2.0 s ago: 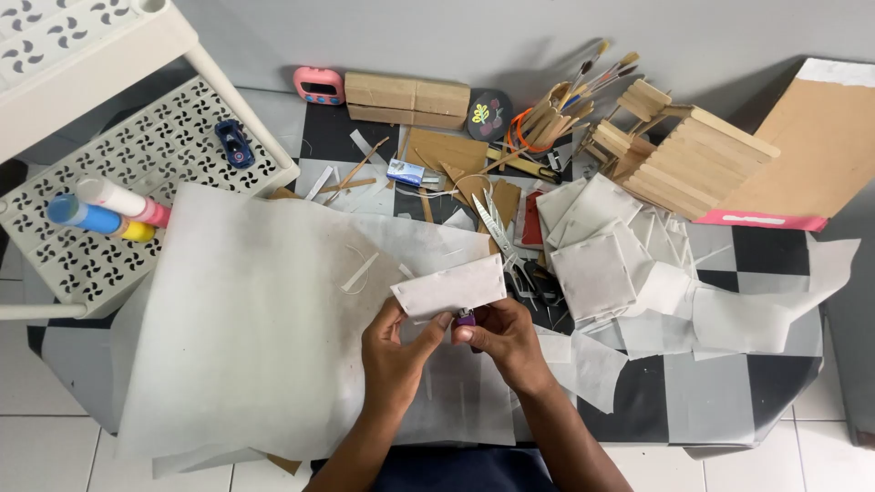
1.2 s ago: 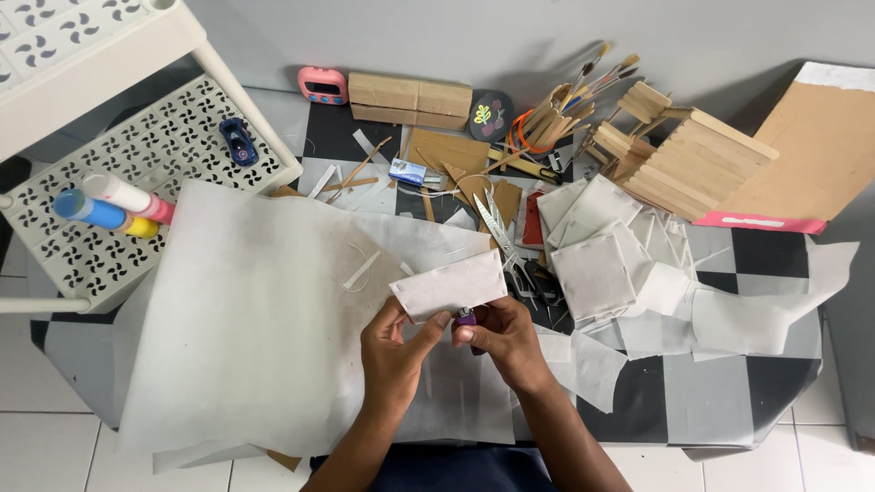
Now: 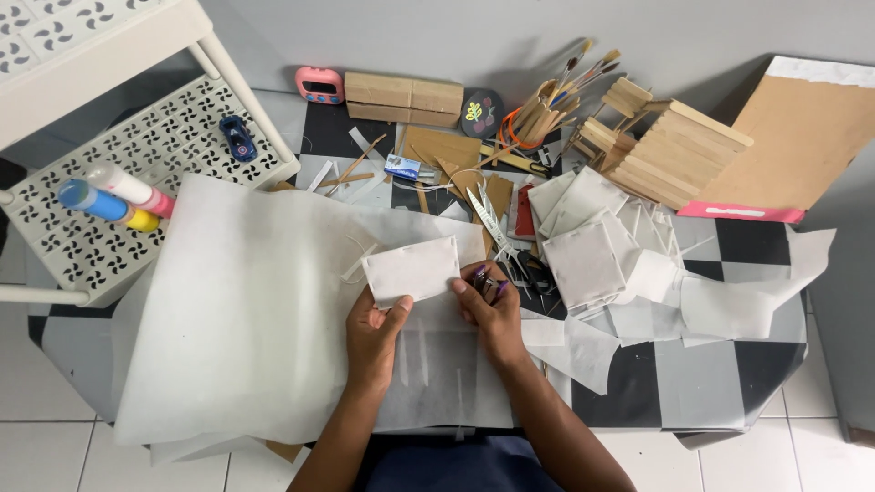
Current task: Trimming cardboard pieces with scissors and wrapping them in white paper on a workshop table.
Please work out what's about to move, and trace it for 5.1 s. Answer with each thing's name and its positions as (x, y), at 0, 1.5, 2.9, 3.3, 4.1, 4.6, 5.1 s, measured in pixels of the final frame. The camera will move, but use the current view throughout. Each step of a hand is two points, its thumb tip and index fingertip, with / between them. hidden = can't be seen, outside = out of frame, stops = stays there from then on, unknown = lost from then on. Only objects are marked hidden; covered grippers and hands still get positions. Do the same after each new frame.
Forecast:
white paper-wrapped rectangle: (412, 271) (413, 258) (592, 231) stops
purple stapler: (485, 284) (477, 270) (521, 311) (482, 325) (389, 330) (364, 275) (509, 252)
left hand: (410, 294)/(401, 273) (399, 275)/(399, 265) (397, 320)/(384, 283) (415, 304)/(429, 304) (295, 306)/(304, 278) (291, 304)/(286, 277) (419, 323)/(370, 260)
right hand: (453, 281)/(455, 279) (446, 282)/(463, 284) (512, 317)/(517, 303) (459, 338)/(470, 301) (367, 330)/(342, 329) (360, 266)/(334, 265) (525, 240)/(509, 264)

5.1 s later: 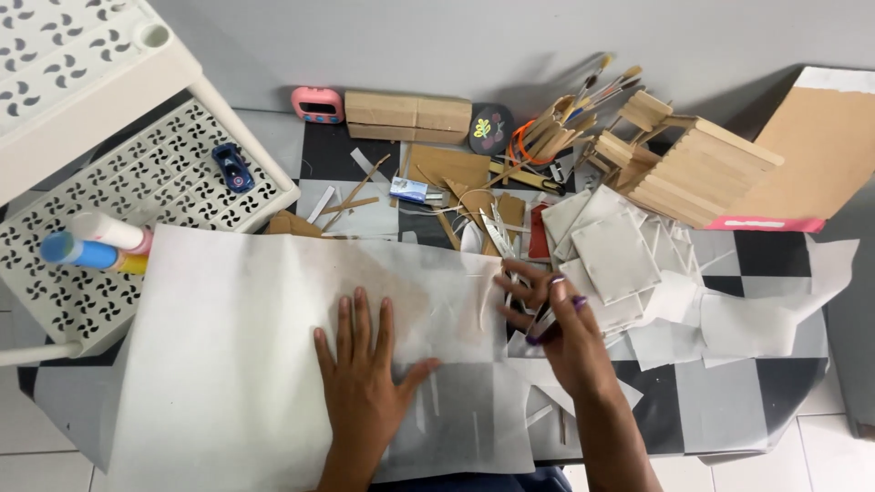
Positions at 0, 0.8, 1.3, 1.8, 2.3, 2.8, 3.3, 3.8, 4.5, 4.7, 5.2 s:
purple stapler: (551, 317) (510, 363) (498, 378) (519, 367) stops
large white paper sheet: (294, 358) (279, 360) (270, 370) (263, 369) (235, 359) (273, 339) (257, 344) (239, 357) (223, 356) (235, 352) (262, 341)
large brown cardboard sheet: hidden hidden hidden hidden (369, 329) (429, 318) (440, 335) (426, 344) (523, 281) (510, 303) (410, 333)
left hand: (438, 362)/(385, 299) (341, 352)/(334, 308) (449, 414)/(455, 372) (414, 392)/(416, 357) (275, 384)/(294, 360) (297, 377)/(248, 377) (363, 386)/(344, 329) (325, 396)/(287, 341) (238, 413)/(170, 369) (249, 407)/(187, 366) (291, 397)/(243, 349)
right hand: (556, 284)/(537, 306) (495, 376)/(503, 341) (482, 385)/(494, 341) (511, 333)/(526, 302) (400, 335)/(411, 277) (480, 309)/(484, 288) (502, 343)/(502, 311) (499, 360)/(508, 310) (635, 334)/(656, 290) (627, 344)/(636, 296) (490, 357)/(498, 308)

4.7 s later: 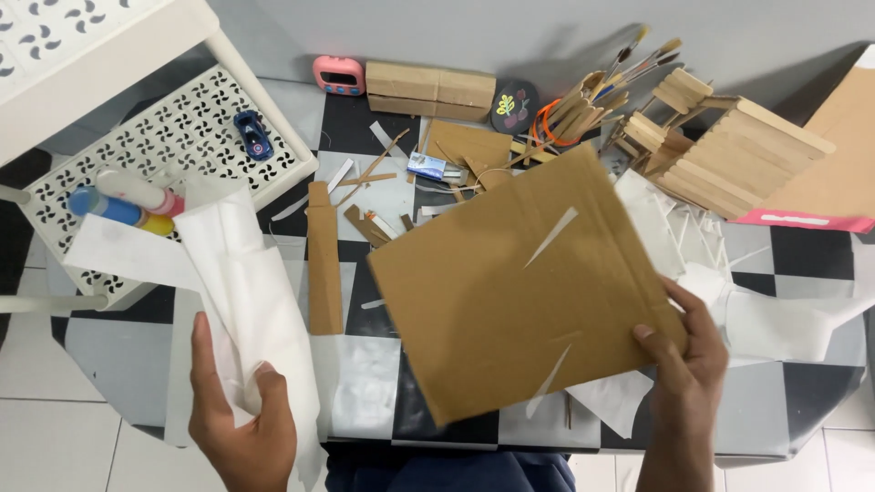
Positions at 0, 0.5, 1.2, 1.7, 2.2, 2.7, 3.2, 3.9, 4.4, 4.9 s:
large white paper sheet: (246, 314) (273, 305) (276, 300) (276, 297) (271, 299) (273, 304) (256, 316) (266, 362) stops
large brown cardboard sheet: (522, 284) (419, 309) (428, 309) (428, 309) (428, 309) (428, 310) (527, 267) (475, 222) (390, 286) (398, 256)
small brown cardboard piece: (468, 144) (468, 144) (460, 142) (460, 140) (492, 143) (518, 161) stops
left hand: (258, 369)/(199, 323) (298, 363)/(253, 312) (343, 351)/(313, 299) (345, 348)/(318, 298) (343, 348)/(315, 300) (335, 348)/(307, 304) (298, 363)/(250, 309) (383, 390)/(363, 373) (391, 358)/(390, 352) (424, 337)/(423, 331)
right hand: (643, 333)/(656, 284) (499, 339)/(510, 290) (476, 175)/(490, 132) (490, 149)/(495, 145) (527, 154)/(523, 131) (451, 282)/(478, 240) (650, 267)/(670, 244) (619, 299)/(643, 280) (604, 262)/(627, 243) (655, 255)/(689, 237)

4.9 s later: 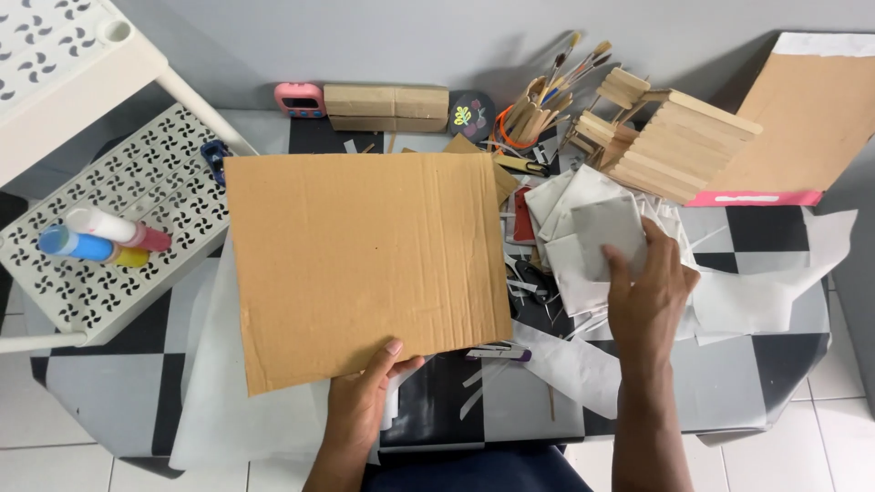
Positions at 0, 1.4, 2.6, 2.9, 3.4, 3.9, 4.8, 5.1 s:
white paper-wrapped rectangle: (610, 238) (410, 310) (367, 303) (326, 304) (335, 309) (319, 316) (303, 333) (310, 359)
large brown cardboard sheet: (369, 267) (468, 212) (420, 214) (374, 209) (386, 206) (365, 207) (349, 217) (357, 246)
black-handled scissors: (526, 280) (526, 280) (526, 280) (526, 280) (515, 287) (505, 291) (556, 314) (482, 340)
left hand: (398, 343)/(398, 337) (392, 305)/(407, 282) (358, 308)/(347, 269) (318, 307)/(300, 266) (325, 313)/(308, 269) (308, 321)/(287, 277) (290, 339)/(269, 291) (300, 367)/(279, 320)
right hand: (612, 245)/(641, 225) (438, 322)/(449, 270) (494, 289)/(493, 260) (502, 305)/(511, 285) (515, 308)/(524, 270) (504, 309)/(515, 269) (557, 312)/(559, 294) (504, 313)/(498, 308)

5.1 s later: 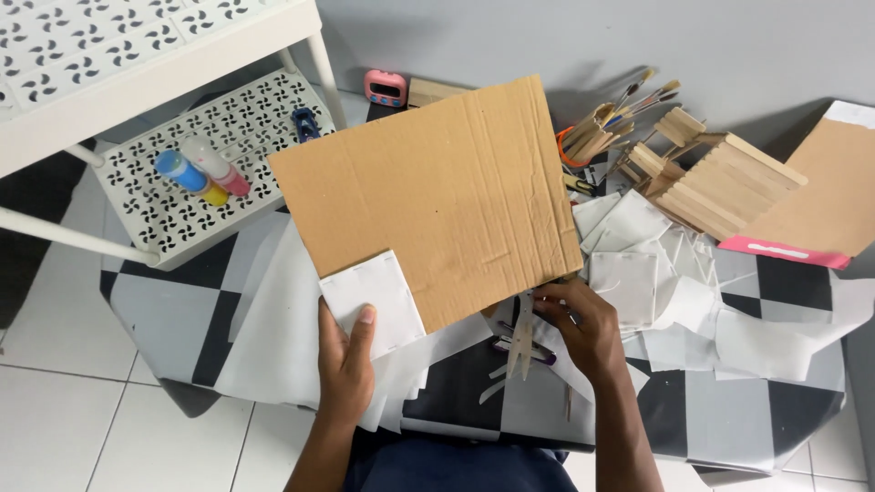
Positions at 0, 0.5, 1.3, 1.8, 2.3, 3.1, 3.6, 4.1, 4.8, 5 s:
white paper-wrapped rectangle: (372, 305) (354, 308) (357, 278) (355, 270) (398, 236) (423, 255) (419, 255) (416, 254) (406, 255) (401, 252)
large brown cardboard sheet: (431, 212) (409, 211) (406, 184) (399, 156) (454, 104) (491, 133) (481, 134) (470, 138) (449, 126) (423, 123)
black-handled scissors: (526, 317) (491, 319) (501, 308) (567, 277) (544, 341) (499, 319) (493, 316) (486, 314) (503, 339) (533, 307)
left hand: (366, 308)/(350, 266) (347, 312)/(329, 268) (351, 286)/(331, 247) (348, 279)/(314, 236) (389, 250)/(354, 200) (414, 268)/(384, 223) (411, 267)/(380, 224) (407, 265)/(380, 225) (398, 266)/(367, 226) (397, 266)/(365, 231)
right hand: (541, 304)/(537, 298) (520, 300)/(509, 303) (541, 301)/(506, 272) (595, 287)/(588, 247) (552, 397)/(515, 339) (513, 370)/(467, 318) (503, 365)/(459, 317) (496, 361)/(458, 320) (486, 378)/(480, 326) (502, 353)/(507, 311)

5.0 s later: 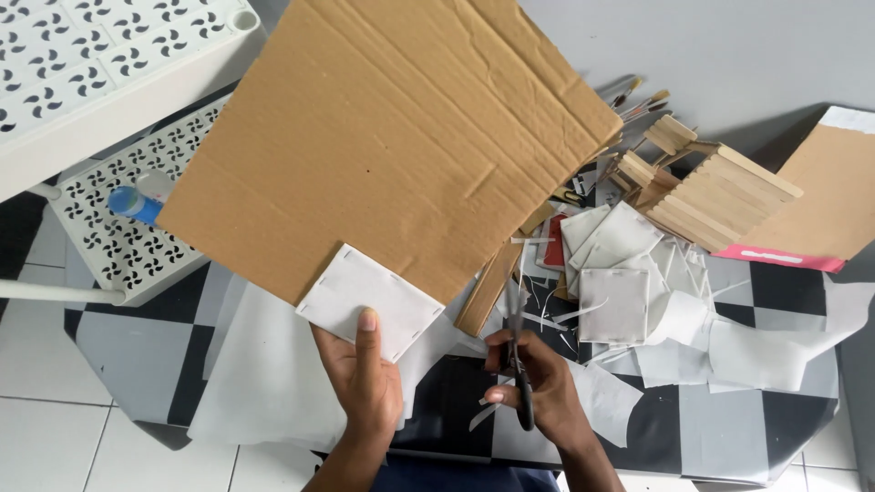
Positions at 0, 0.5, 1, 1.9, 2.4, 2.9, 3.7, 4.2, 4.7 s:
white paper-wrapped rectangle: (369, 302) (464, 329) (476, 322) (486, 331) (615, 300) (635, 311) stops
large brown cardboard sheet: (390, 157) (474, 198) (471, 194) (443, 203) (402, 197) (394, 185) (446, 180) stops
black-handled scissors: (515, 342) (546, 310) (563, 300) (569, 299) (701, 297) (673, 333) (492, 387) (479, 378) (476, 371)
left hand: (366, 315)/(333, 272) (445, 336)/(438, 298) (414, 322)/(439, 307) (414, 351)/(424, 371) (398, 350)/(414, 366) (409, 351)/(425, 352) (467, 344)/(468, 340) (463, 343)/(467, 346) (460, 339)/(463, 351)
right hand: (484, 394)/(489, 345) (491, 342)/(516, 340) (502, 333)/(527, 320) (516, 327)/(538, 299) (636, 310)/(663, 294) (628, 356)/(649, 318) (487, 456)/(453, 378) (473, 446)/(453, 379) (468, 435)/(451, 380)

